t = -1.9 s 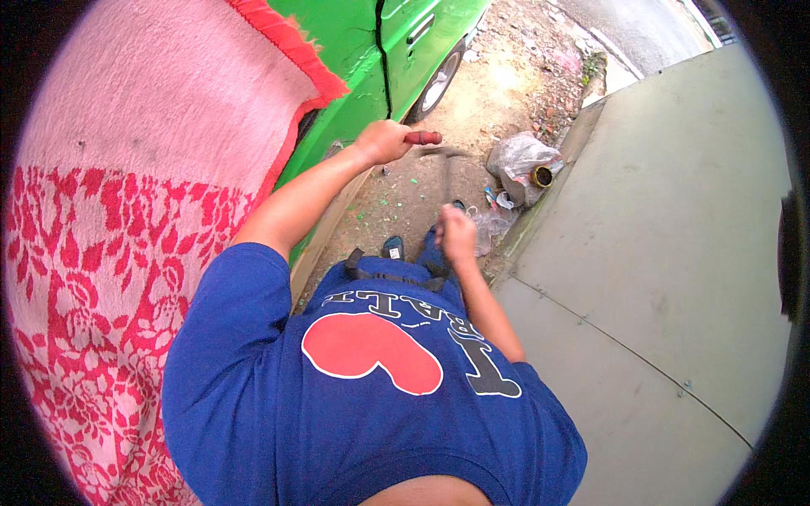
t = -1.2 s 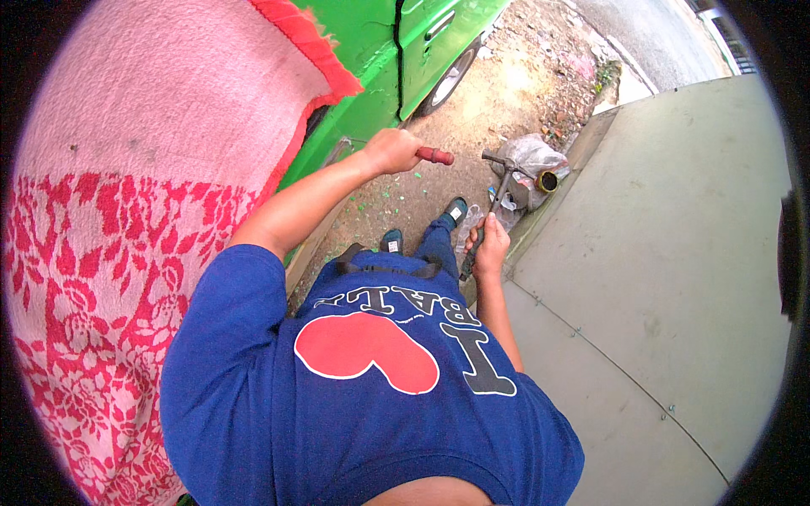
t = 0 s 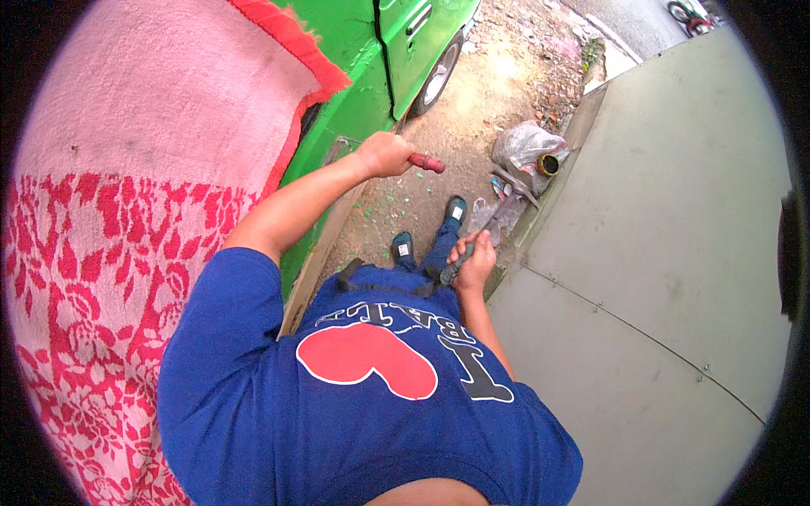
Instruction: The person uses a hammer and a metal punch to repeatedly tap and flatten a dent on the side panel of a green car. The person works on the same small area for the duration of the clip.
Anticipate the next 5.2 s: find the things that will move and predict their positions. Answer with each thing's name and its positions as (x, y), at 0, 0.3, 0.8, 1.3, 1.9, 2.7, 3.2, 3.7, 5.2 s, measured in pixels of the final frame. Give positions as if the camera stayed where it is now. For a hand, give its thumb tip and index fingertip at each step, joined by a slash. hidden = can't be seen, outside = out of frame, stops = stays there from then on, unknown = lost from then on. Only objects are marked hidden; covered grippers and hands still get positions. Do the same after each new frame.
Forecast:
metal hammer with dark handle: (496, 215) (501, 211) (494, 208) (458, 213) (490, 217) (490, 210) (459, 204) (491, 205) (514, 196)
right hand: (488, 232)/(469, 239) (487, 226)/(469, 235) (473, 222)/(454, 233) (451, 226)/(434, 238) (471, 224)/(453, 233) (476, 222)/(458, 232) (459, 221)/(443, 234) (486, 221)/(469, 232) (509, 207)/(489, 217)

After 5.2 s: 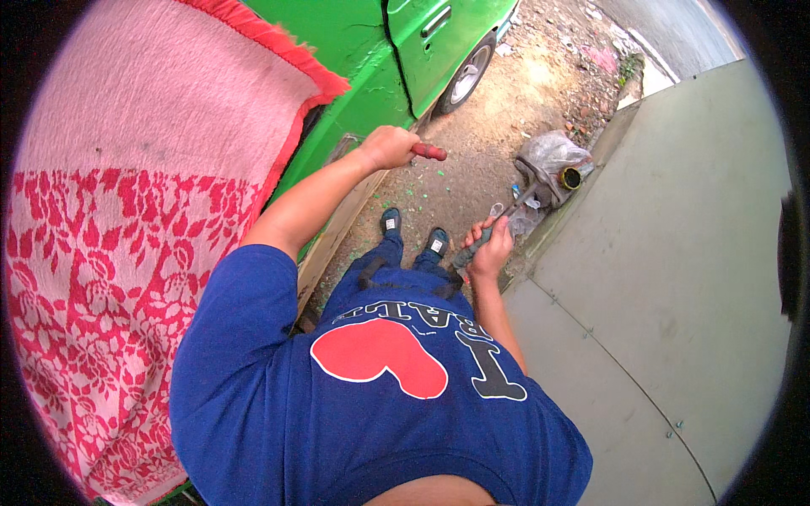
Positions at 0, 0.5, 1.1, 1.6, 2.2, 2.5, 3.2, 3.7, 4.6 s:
metal hammer with dark handle: (514, 206) (510, 188) (504, 185) (467, 178) (498, 186) (495, 193) (377, 253) (278, 342) (271, 391)
red-handled screwdriver used as a punch: (418, 149) (419, 138) (422, 133) (421, 131) (415, 145) (407, 155) (310, 290) (288, 390) (311, 412)
left hand: (413, 152)/(411, 151) (415, 141)/(412, 142) (416, 134)/(416, 136) (418, 134)/(416, 133) (414, 148)/(414, 147) (409, 156)/(410, 155) (316, 292)/(315, 289) (290, 387)/(291, 387) (316, 408)/(319, 408)
right hand: (507, 217)/(486, 224) (506, 202)/(489, 213) (486, 192)/(471, 207) (471, 189)/(459, 205) (494, 200)/(480, 214) (494, 209)/(481, 224) (386, 263)/(397, 279) (283, 345)/(299, 346) (273, 390)/(279, 387)

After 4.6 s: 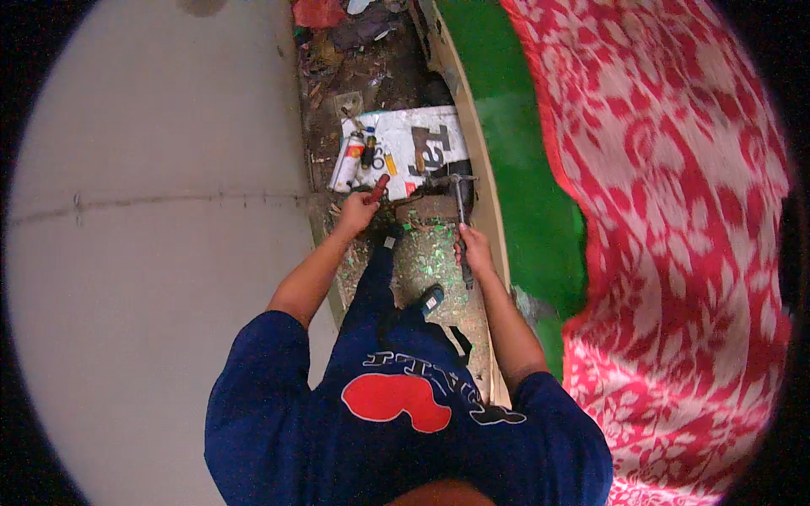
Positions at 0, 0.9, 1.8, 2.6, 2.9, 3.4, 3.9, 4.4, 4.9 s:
metal hammer with dark handle: (461, 215) (446, 157) (445, 164) (448, 164) (460, 173) (492, 254) (507, 399) (490, 474) (461, 504)
red-handled screwdriver used as a punch: (376, 192) (400, 136) (407, 139) (407, 139) (407, 139) (407, 139) hidden hidden hidden
black and yellow-handled screwdriver: (368, 148) (368, 148) (368, 148) (385, 150) (391, 162) (401, 235) (501, 329) (527, 449) (492, 492)
left hand: (377, 206)/(372, 200) (400, 147)/(394, 139) (387, 168)/(376, 151) (389, 167)/(375, 152) (394, 179)/(382, 165) (396, 240)/(401, 216) (490, 326)/(503, 318) (516, 437)/(527, 436) (484, 478)/(488, 487)
right hand: (461, 224)/(457, 240) (445, 164)/(445, 179) (442, 172)/(441, 185) (447, 171)/(445, 183) (458, 180)/(455, 193) (490, 267)/(484, 281) (497, 407)/(485, 409) (480, 476)/(469, 474) (456, 502)/(450, 497)

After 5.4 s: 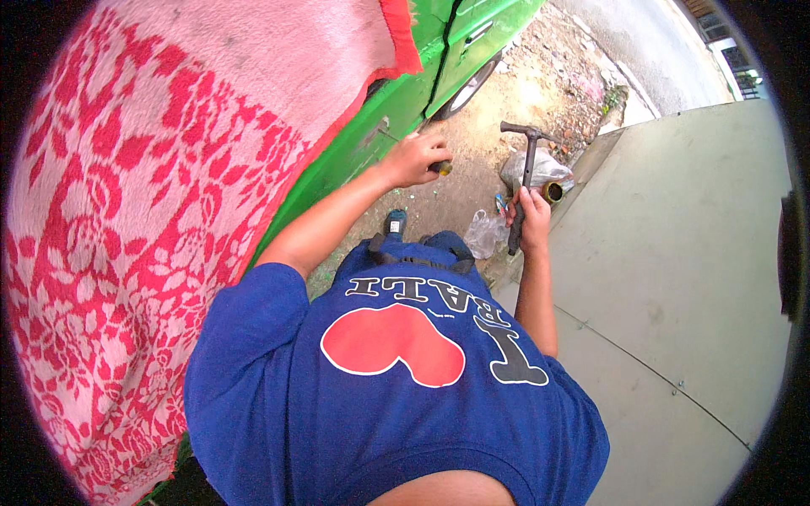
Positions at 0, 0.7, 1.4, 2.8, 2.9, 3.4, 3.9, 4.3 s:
metal hammer with dark handle: (528, 173) (525, 158) (517, 158) (510, 167) (509, 165) (510, 160) (502, 160) (514, 166)
black and yellow-handled screwdriver: (434, 164) (433, 154) (428, 161) (430, 161) (429, 163) (379, 169) (417, 167) (438, 152)
left hand: (436, 176)/(449, 160) (433, 162)/(439, 153) (428, 163)/(436, 155) (423, 165)/(435, 155) (420, 166)/(434, 155) (388, 168)/(387, 156) (415, 168)/(425, 160) (431, 157)/(443, 146)
right hand: (523, 189)/(516, 202) (524, 174)/(520, 188) (516, 175)/(514, 190) (512, 182)/(510, 199) (511, 180)/(509, 197) (512, 175)/(509, 190) (504, 175)/(504, 190) (514, 181)/(511, 195)

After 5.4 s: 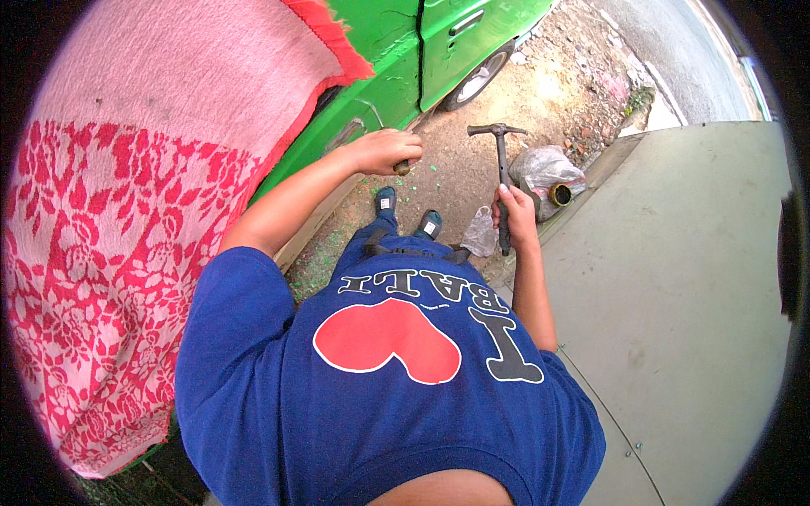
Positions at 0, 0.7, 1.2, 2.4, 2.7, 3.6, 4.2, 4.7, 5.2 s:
metal hammer with dark handle: (502, 170) (502, 168) (499, 166) (479, 182) (482, 182) (474, 183) (460, 186) (491, 182) (472, 194)
black and yellow-handled screwdriver: (400, 163) (403, 158) (405, 153) (405, 161) (408, 161) (415, 144) (418, 138) (419, 139) (427, 142)
left hand: (405, 168)/(410, 159) (403, 160)/(412, 150) (404, 163)/(419, 154) (404, 169)/(409, 154) (408, 169)/(411, 153) (417, 155)/(414, 141) (420, 148)/(414, 135) (421, 152)/(415, 136) (422, 154)/(419, 141)
right hand: (500, 186)/(498, 201) (500, 184)/(496, 199) (496, 184)/(495, 199) (469, 202)/(470, 203) (471, 203)/(472, 203) (470, 202)/(466, 198) (461, 205)/(457, 200) (480, 198)/(474, 192) (467, 214)/(462, 207)

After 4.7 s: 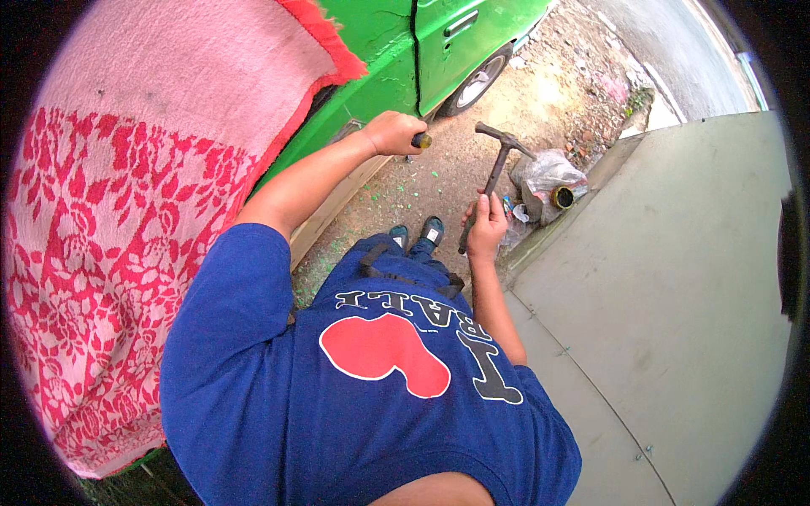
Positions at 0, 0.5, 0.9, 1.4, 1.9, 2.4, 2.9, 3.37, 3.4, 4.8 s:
metal hammer with dark handle: (491, 181) (472, 193) (484, 201) (476, 194) (453, 189) (480, 192) (472, 195) (499, 198) (494, 196) (482, 185)
right hand: (480, 197)/(474, 191) (467, 214)/(462, 207) (457, 210)/(448, 206) (464, 207)/(455, 200) (458, 207)/(450, 200) (467, 205)/(458, 199) (464, 209)/(455, 203) (480, 203)/(470, 196) stops

